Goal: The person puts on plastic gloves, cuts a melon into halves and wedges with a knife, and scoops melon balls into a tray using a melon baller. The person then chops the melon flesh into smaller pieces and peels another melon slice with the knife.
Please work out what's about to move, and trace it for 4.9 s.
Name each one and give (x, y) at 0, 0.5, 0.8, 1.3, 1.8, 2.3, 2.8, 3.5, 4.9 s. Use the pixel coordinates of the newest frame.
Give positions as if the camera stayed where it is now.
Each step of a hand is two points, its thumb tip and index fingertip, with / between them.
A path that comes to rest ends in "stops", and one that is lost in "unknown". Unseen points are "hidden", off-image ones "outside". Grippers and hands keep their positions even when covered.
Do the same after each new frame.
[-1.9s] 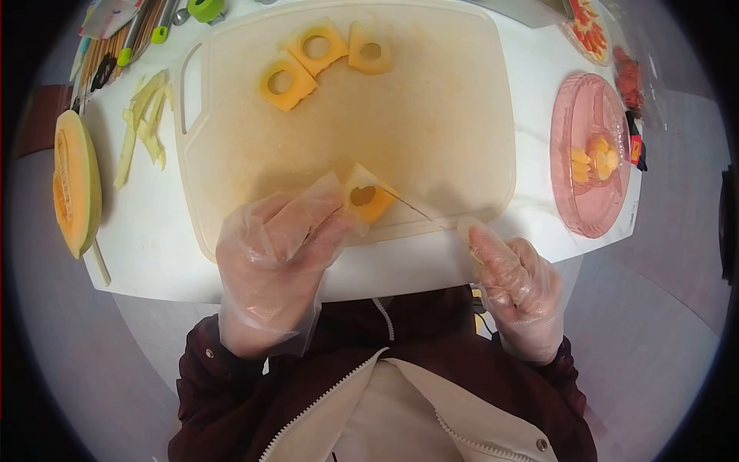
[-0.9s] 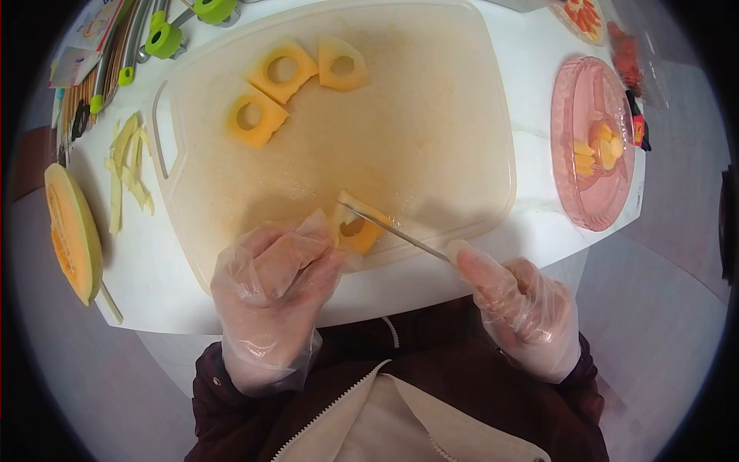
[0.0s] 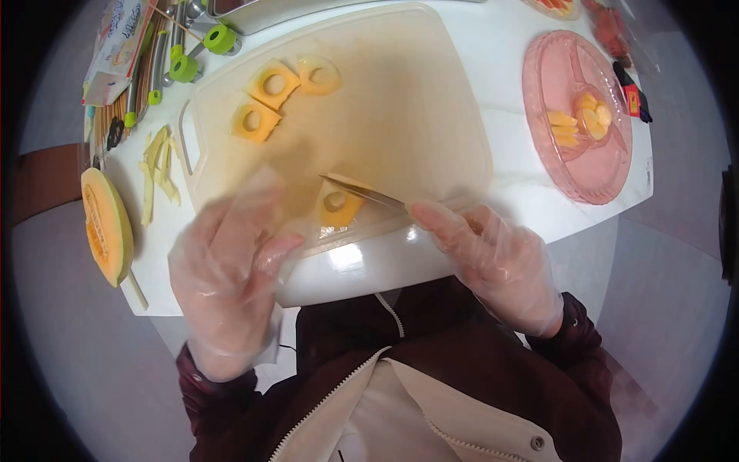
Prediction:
knife with pale handle: (395, 203) (404, 206) (411, 205) (451, 189) (477, 188) (491, 191) (485, 189) (498, 185) (592, 166)
notched melon chunk: hidden (360, 172) (351, 164) (419, 68) (555, 79) (553, 95) (549, 98) (556, 84) (349, 142)
left hand: (285, 237)/(270, 201) (346, 182)/(359, 163) (342, 147)/(356, 137) (424, 70)/(439, 65) (577, 85)/(565, 70) (575, 98)/(559, 86) (568, 103)/(557, 85) (573, 77)/(561, 54) (284, 251)/(268, 192)
right hand: (462, 242)/(426, 208) (457, 240)/(428, 203) (463, 241)/(439, 203) (484, 237)/(481, 191) (489, 238)/(498, 191) (497, 238)/(508, 192) (493, 235)/(502, 188) (504, 239)/(515, 189) (611, 175)/(621, 137)

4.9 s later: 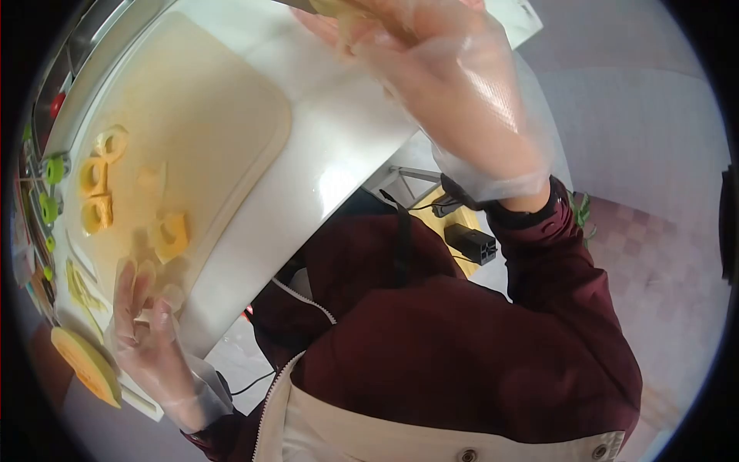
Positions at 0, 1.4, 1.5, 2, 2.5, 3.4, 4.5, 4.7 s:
knife with pale handle: (323, 9) hidden hidden (177, 181) (169, 223) (191, 226) (168, 234) (163, 236)
melon piece with round hole: (171, 234) (171, 234) (171, 234) (176, 231) (148, 250) stops
left hand: (159, 299)/(125, 261) (169, 311)/(129, 280) (166, 304)/(124, 276) (189, 249)/(149, 216) (162, 285)/(130, 265) (151, 276)/(141, 277) stops

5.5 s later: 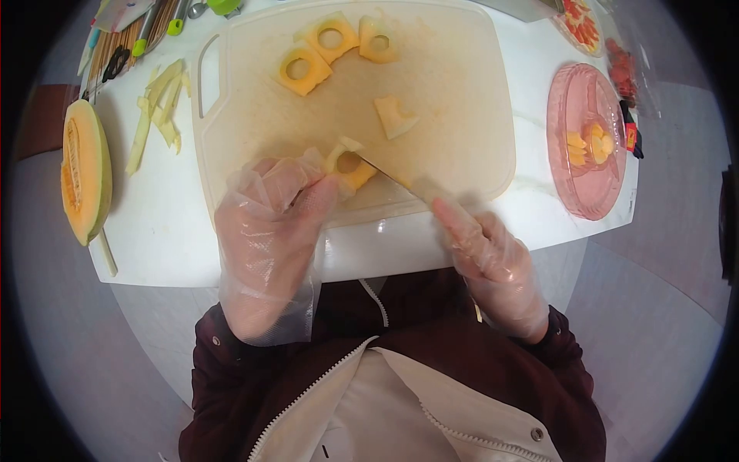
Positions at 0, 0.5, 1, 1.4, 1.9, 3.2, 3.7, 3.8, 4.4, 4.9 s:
knife with pale handle: (411, 191) (414, 187) (410, 169) (414, 166) (374, 173) (381, 184) (405, 185) (384, 189) (393, 202) (417, 181)
right hand: (463, 256)/(435, 204) (464, 243)/(443, 193) (454, 229)/(433, 173) (450, 223)/(434, 166) (441, 239)/(400, 183) (440, 247)/(401, 193) (448, 239)/(430, 189) (441, 246)/(415, 191) (440, 256)/(409, 206) (459, 236)/(442, 182)

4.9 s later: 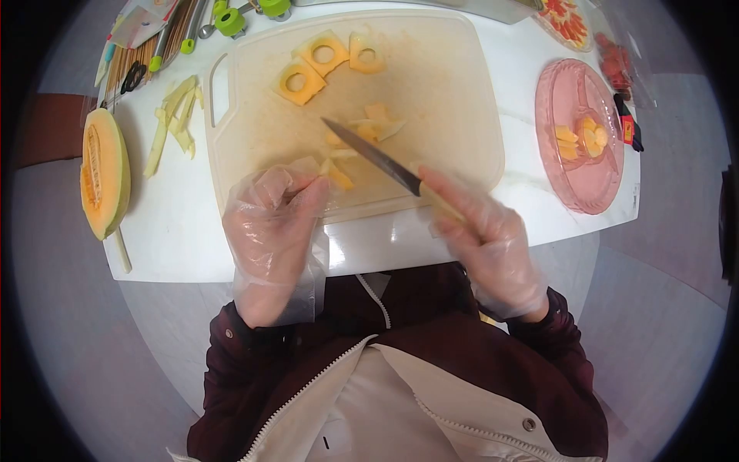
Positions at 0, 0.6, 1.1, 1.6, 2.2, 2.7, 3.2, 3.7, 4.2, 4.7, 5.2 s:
knife with pale handle: (404, 177) (387, 182) (387, 203) (402, 204) (406, 219) (405, 214) (410, 204) (420, 224) (431, 216) (411, 210) (408, 205)
melon piece with round hole: (338, 176) (339, 177) (333, 180) (331, 190) (342, 186) (343, 186) (343, 187) (341, 187) (343, 186) (348, 187) (349, 187)
left hand: (318, 187)/(308, 185) (316, 189)/(309, 179) (321, 199)/(305, 182) (312, 205)/(302, 189) (319, 204)/(313, 193) (314, 200)/(310, 190) (314, 201)/(309, 195) (316, 201)/(311, 192) (319, 201)/(312, 197) (334, 212)/(319, 203) (329, 204)/(320, 196)
right hand: (447, 227)/(426, 177) (422, 224)/(403, 172) (431, 241)/(408, 192) (449, 248)/(424, 201) (458, 266)/(420, 218) (467, 258)/(426, 217) (456, 248)/(422, 202) (474, 264)/(442, 225) (491, 254)/(457, 208) (466, 257)/(430, 208) (470, 251)/(427, 202)

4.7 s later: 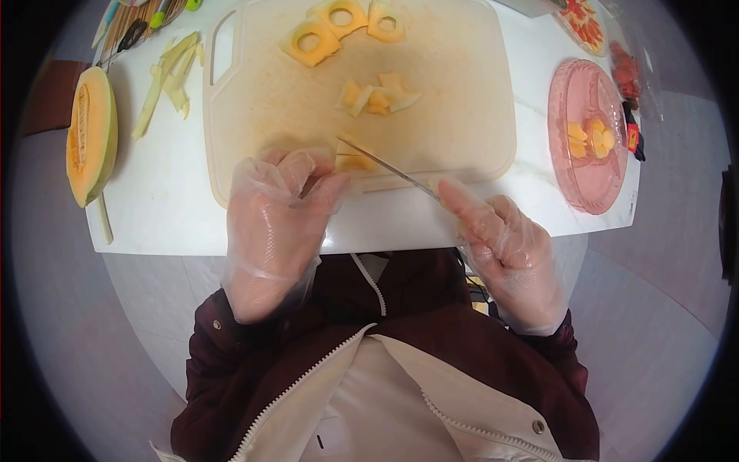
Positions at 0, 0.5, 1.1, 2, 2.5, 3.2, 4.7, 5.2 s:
knife with pale handle: (421, 187) (418, 182) (427, 187) (444, 172) (456, 166) (441, 199) (449, 203) (440, 156)
melon piece with round hole: (353, 158) (355, 158) (354, 168) (360, 163) (361, 163) (363, 162) (372, 148) hidden
left hand: (337, 183)/(322, 173) (333, 174)/(324, 165) (327, 171)/(322, 169) (342, 172)/(326, 156) (383, 174)/(384, 103) (318, 181)/(312, 160) (343, 167)/(344, 159) (232, 122)/(214, 74)
right hand: (475, 243)/(445, 187) (479, 236)/(442, 179) (476, 229)/(449, 179) (487, 218)/(471, 169) (499, 212)/(487, 170) (484, 239)/(462, 198) (498, 236)/(477, 194) (478, 198)/(467, 154)

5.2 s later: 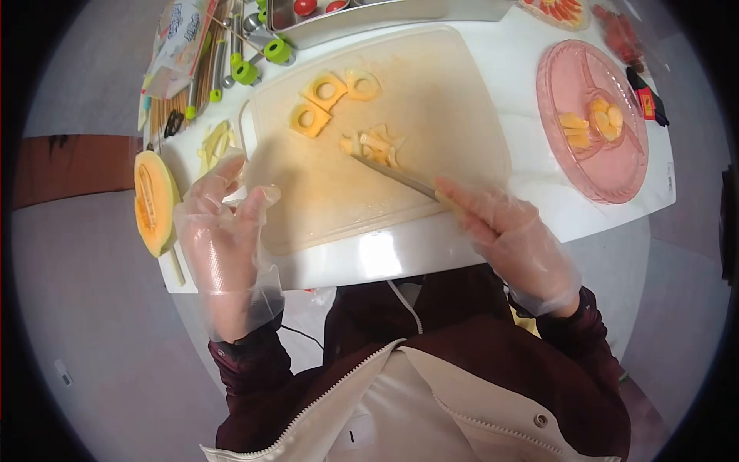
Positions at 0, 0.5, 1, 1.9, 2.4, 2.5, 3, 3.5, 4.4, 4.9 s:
knife with pale handle: (423, 188) (429, 161) (418, 168) (413, 202) (424, 206) (426, 205) (416, 200) (444, 209) (421, 210) (428, 210)
square melon piece with round hole: (308, 119) (309, 118) (336, 164) (365, 191) (363, 190) (363, 189) (364, 192) stops
left hand: (259, 194)/(239, 163) (308, 133)/(284, 102) (327, 179)/(311, 161) (348, 212)/(332, 201) (343, 209)/(333, 205) (342, 209)/(333, 203) (343, 210)/(335, 201) (345, 210)/(336, 208) stops
right hand: (466, 218)/(446, 181) (471, 211)/(453, 157) (466, 222)/(442, 167) (450, 240)/(431, 202) (466, 246)/(443, 204) (468, 247)/(443, 204) (462, 238)/(431, 194) (484, 242)/(466, 207) (463, 249)/(438, 206) (466, 237)/(445, 200)

